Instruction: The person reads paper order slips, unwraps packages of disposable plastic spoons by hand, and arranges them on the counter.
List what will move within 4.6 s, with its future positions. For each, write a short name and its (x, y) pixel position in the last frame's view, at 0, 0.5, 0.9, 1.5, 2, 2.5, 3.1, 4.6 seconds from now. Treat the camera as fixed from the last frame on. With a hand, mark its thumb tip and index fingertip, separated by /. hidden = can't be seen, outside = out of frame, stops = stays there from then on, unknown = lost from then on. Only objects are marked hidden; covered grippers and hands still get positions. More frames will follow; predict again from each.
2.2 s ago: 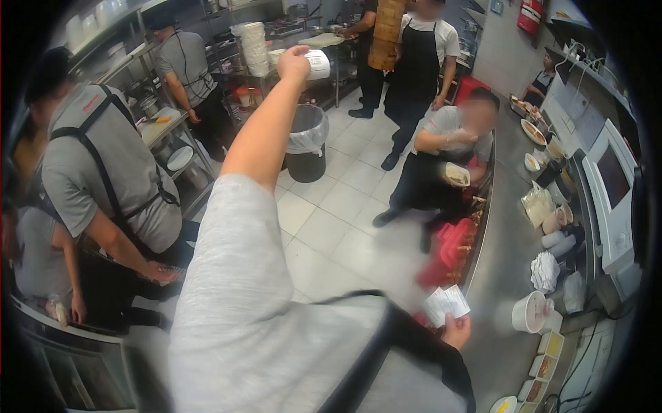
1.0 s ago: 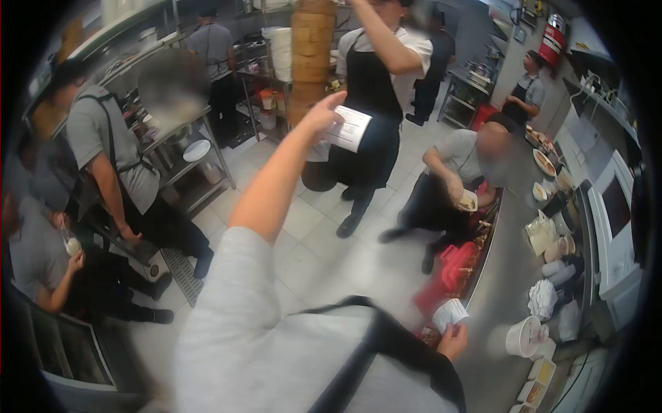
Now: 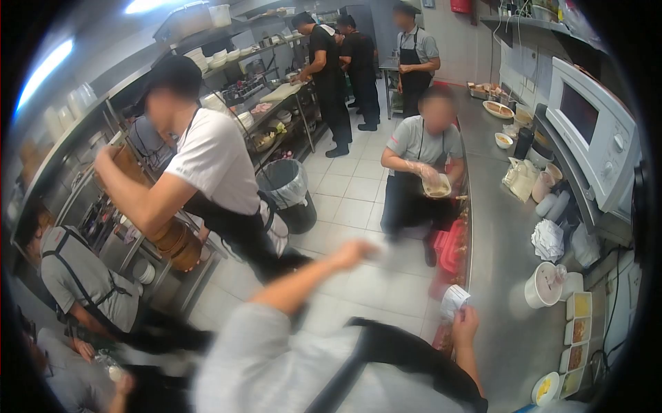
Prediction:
white paper order slip: (376, 249) (393, 318) (389, 312) (391, 316) (390, 310) (389, 264) (408, 270) (422, 262)
white paper order slip: (454, 301) (408, 306) (406, 307) (407, 303) (458, 286) hidden hidden hidden
left hand: (364, 254)/(377, 250) (383, 319)/(389, 323) (381, 309)/(385, 304) (382, 306)/(385, 307) (381, 304)/(379, 302) (382, 262)/(379, 262) (401, 266)/(397, 265) (421, 237)/(435, 244)
right hand: (459, 311)/(463, 310) (409, 316)/(413, 308) (407, 314)/(412, 307) (409, 314)/(414, 308) (467, 295)/(493, 274) unknown

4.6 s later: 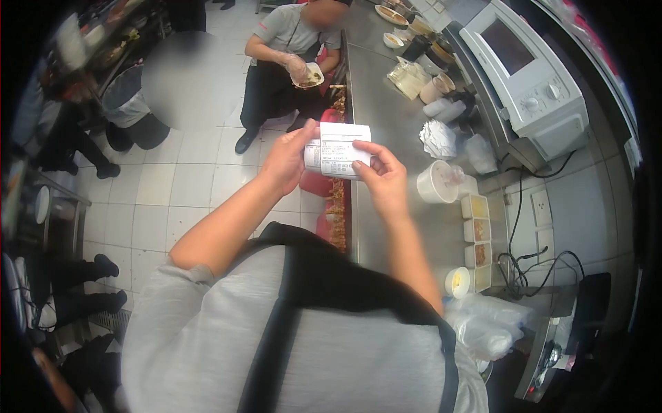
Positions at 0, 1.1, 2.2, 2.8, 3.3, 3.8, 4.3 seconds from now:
white paper order slip: (313, 155) (337, 151) (344, 177) (273, 146) (277, 139) (196, 163) (116, 137)
white paper order slip: (345, 150) (378, 146) (357, 142) hidden hidden hidden hidden
left hand: (311, 123)/(329, 131) (328, 158)/(326, 112) (326, 160)/(321, 129) (253, 146)/(254, 136) (253, 144)/(257, 128) (149, 160)/(182, 150) (113, 148)/(102, 131)
right hand: (355, 167)/(354, 146) (375, 161)/(378, 142) (367, 169)/(372, 152) unknown

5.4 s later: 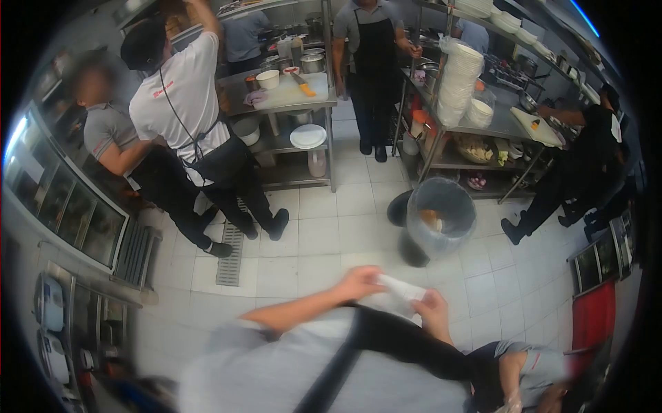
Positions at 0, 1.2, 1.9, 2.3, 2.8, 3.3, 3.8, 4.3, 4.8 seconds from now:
white paper order slip: (399, 291) (532, 201) (552, 182) (560, 119) (572, 91) hidden hidden hidden hidden
left hand: (381, 288)/(380, 283) (499, 187)/(497, 180) (546, 175)/(545, 174) (532, 127)/(531, 126) (526, 122)/(525, 122) (538, 125)/(536, 123) (555, 143)/(547, 139) (561, 212)/(555, 212) (550, 236)/(544, 234)
right hand: (413, 302)/(418, 295) (541, 201)/(542, 199) (567, 179)/(566, 175) (564, 125)/(564, 120) (570, 94)/(570, 93) (570, 90)/(565, 89) (567, 133)/(561, 133) (578, 204)/(582, 203) (568, 226)/(576, 228)

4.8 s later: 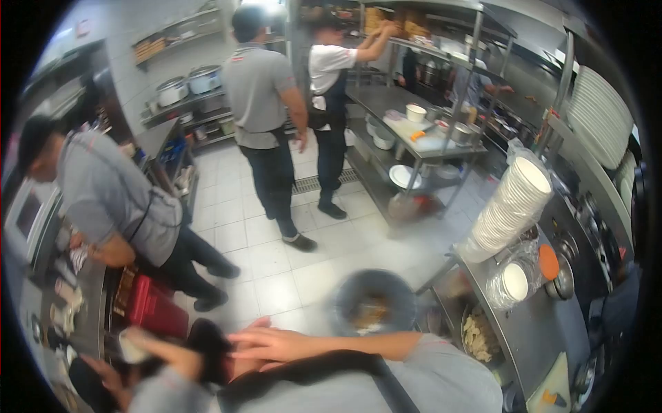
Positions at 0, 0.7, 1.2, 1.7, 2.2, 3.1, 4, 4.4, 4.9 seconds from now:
left hand: (257, 330)/(262, 320) (206, 225)/(210, 221) (203, 170)/(209, 170) (206, 144)/(211, 149) (190, 128)/(191, 127) (181, 114)/(184, 116) (167, 107)/(167, 106) (174, 105)/(173, 104) (176, 103)/(175, 102)
right hand: (263, 370)/(236, 357) (207, 213)/(195, 205) (195, 171)/(191, 179) (207, 145)/(209, 146) (188, 132)/(187, 135) (180, 109)/(178, 111) (197, 72)/(198, 69) (203, 66)/(203, 63) (203, 66)/(202, 64)

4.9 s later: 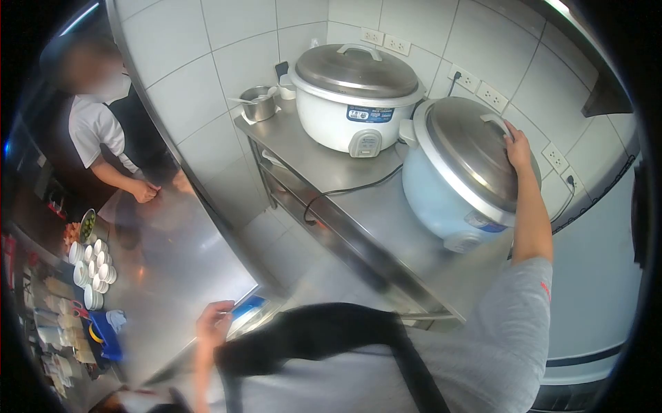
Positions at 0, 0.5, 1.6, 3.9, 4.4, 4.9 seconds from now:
left hand: (229, 316)/(229, 305) (231, 323)/(234, 310) outside unknown
right hand: (507, 136)/(506, 119) (505, 135)/(505, 121) (356, 197)/(362, 180) unknown

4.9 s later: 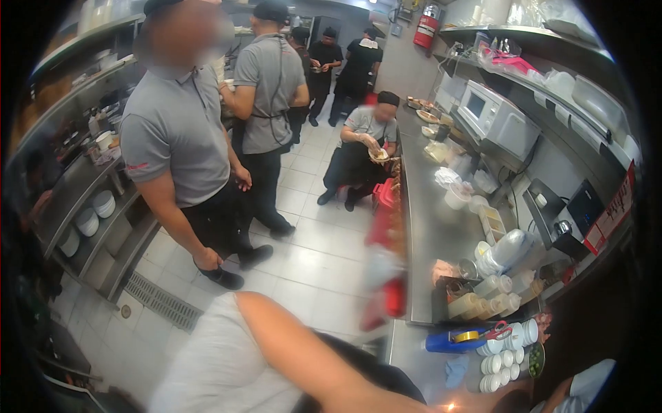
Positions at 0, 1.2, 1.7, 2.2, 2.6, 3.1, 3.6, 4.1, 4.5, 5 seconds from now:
left hand: outside (390, 345)/(436, 372) (411, 195)/(412, 210) (363, 217)/(356, 214) (378, 218)/(379, 226) (318, 176)/(318, 183) (262, 161)/(256, 153) (284, 118)/(290, 116) (336, 145)/(348, 150) (380, 187)/(390, 194)
right hand: (458, 410)/(468, 410) (374, 331)/(376, 324) (373, 282)/(375, 278) (389, 261)/(388, 258) (382, 265)/(381, 261) (385, 211)/(386, 206) (401, 202)/(411, 197) (391, 206)/(401, 195) (402, 218)/(416, 206) (406, 218)/(418, 209)

